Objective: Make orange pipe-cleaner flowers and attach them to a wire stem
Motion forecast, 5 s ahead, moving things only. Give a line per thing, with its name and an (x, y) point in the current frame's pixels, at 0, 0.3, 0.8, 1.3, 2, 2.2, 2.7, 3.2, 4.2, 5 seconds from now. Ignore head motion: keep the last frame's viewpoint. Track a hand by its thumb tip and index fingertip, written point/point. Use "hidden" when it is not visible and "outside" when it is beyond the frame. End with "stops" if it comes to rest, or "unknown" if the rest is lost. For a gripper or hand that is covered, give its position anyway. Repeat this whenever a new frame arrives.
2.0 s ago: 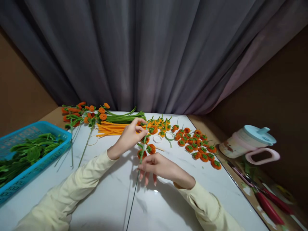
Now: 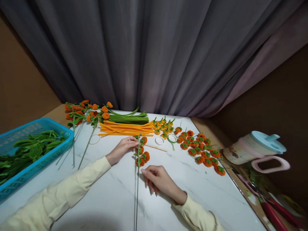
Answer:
left hand: (140, 142)/(138, 142) (141, 142)/(140, 144) (146, 133)/(145, 135) (145, 132)/(144, 133) (144, 130)/(140, 134) (141, 131)/(139, 135) (141, 132)/(138, 135) (146, 141)/(147, 137) (136, 142)/(137, 140) (134, 141)/(134, 142)
right hand: (142, 168)/(146, 181) (144, 166)/(147, 180) (135, 188)/(143, 194) (137, 184)/(135, 190) (134, 182)/(139, 191) (134, 183)/(139, 191) (134, 183)/(138, 192) (134, 184)/(138, 192) (135, 183)/(138, 191) (135, 185)/(137, 193)

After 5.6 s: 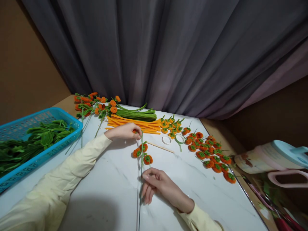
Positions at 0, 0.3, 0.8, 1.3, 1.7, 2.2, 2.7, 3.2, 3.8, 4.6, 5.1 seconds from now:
wire stem with orange flowers: (142, 157) (141, 158) (139, 159) (144, 160) (147, 152) (160, 153) (156, 148) (158, 156) (154, 155) (147, 165) (145, 173)
left hand: (140, 137)/(141, 139) (144, 139)/(141, 140) (141, 139)/(138, 138) (150, 143)/(146, 145) (146, 146)/(145, 131) (157, 157)/(160, 155) (162, 151)/(162, 143) (150, 148)/(155, 154) (154, 162)/(153, 158) (144, 167)/(144, 166) (141, 175)/(144, 177)
right hand: (145, 174)/(143, 180) (153, 161)/(143, 167) (155, 160)/(145, 162) (144, 163)/(145, 170) (155, 160)/(148, 163) (174, 150)/(164, 154) (166, 143)/(164, 152) (168, 160)/(167, 170) (163, 156)/(157, 157) (150, 171)/(150, 166) (151, 184)/(147, 166)

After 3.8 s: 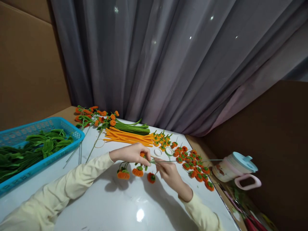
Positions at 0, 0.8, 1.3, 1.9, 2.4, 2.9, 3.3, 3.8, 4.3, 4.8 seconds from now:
wire stem with orange flowers: (150, 161) (145, 169) (143, 176) (142, 173) (141, 171) (142, 166) (144, 157) (145, 159) (147, 158) (150, 165)
left hand: (151, 166)/(149, 163) (142, 171)/(142, 171) (140, 178)/(142, 180) (138, 174)/(141, 173) (142, 174)/(145, 166) (143, 166)/(146, 163) (146, 157)/(147, 154) (148, 158)/(149, 155) (147, 157)/(148, 152) (150, 164)/(153, 162)
right hand: (157, 162)/(152, 164) (148, 172)/(146, 171) (149, 182)/(144, 171) (149, 179)/(143, 168) (149, 178)/(149, 175) (153, 177)/(150, 180) (152, 172)/(150, 171) (154, 167)/(149, 165) (151, 171)/(146, 168) (155, 175)/(152, 181)

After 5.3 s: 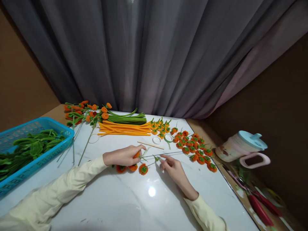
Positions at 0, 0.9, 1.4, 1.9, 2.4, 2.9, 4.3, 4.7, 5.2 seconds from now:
wire stem with orange flowers: (147, 157) (140, 152) (142, 152) (142, 149) (144, 153) (144, 158) (145, 163) stops
left hand: (139, 159)/(146, 155) (141, 154)/(145, 147) (142, 156)/(147, 145) (143, 147)/(146, 139) (138, 146)/(142, 145) (137, 143)/(139, 142) (145, 160)/(144, 165) (142, 163)/(142, 169) (147, 169)/(148, 166)
right hand: (162, 158)/(160, 158) (155, 158)/(148, 157) (157, 154)/(152, 154) (155, 155)/(152, 157) (155, 155)/(155, 160) (153, 159)/(151, 163) (147, 165)/(146, 167) (151, 166)/(146, 168) (157, 174)/(148, 164)

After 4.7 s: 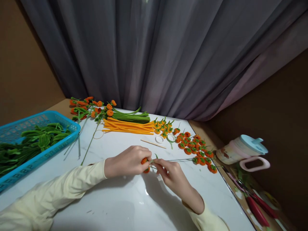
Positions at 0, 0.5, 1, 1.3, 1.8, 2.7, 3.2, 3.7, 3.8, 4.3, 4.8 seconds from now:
wire stem with orange flowers: (154, 161) (155, 161) (159, 161) (159, 161) (159, 161) (145, 165) (148, 162) (147, 159) (147, 159) (144, 153) (130, 130)
orange pipe-cleaner flower: (145, 161) (145, 160) (145, 163) (141, 176) (117, 179) (117, 146) (114, 147) stops
left hand: (148, 161)/(147, 166) (152, 167)/(153, 164) (153, 167)/(155, 166) (154, 174)/(153, 170) (133, 183)/(135, 184) (122, 146)/(124, 136) (127, 155)/(132, 145) (142, 164)/(147, 160) (142, 162)/(145, 160) (140, 153)/(141, 153) (133, 128)/(133, 128)
right hand: (156, 163)/(151, 165) (162, 171)/(153, 161) (164, 173)/(155, 166) (161, 180)/(155, 173) (167, 168)/(163, 158) (156, 169)/(154, 164) (159, 167)/(153, 164) (154, 164)/(150, 163) (154, 164)/(150, 162) (157, 151)/(154, 152) (203, 174)/(200, 166)

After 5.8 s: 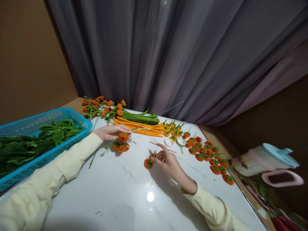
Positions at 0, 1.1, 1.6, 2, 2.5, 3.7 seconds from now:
wire stem with orange flowers: (132, 131) (135, 138) (154, 153) stops
orange pipe-cleaner flower: hidden (132, 175) (153, 174) (155, 168) hidden hidden
left hand: (131, 133)/(130, 135) (138, 139)/(136, 141) (158, 175)/(157, 165) (153, 174)/(154, 172) (152, 180)/(158, 181) (153, 181)/(150, 186)
right hand: (153, 157)/(154, 146) (135, 164)/(140, 165) (162, 172)/(161, 173) (165, 167)/(161, 170) (160, 170)/(161, 189) (161, 172)/(163, 194)

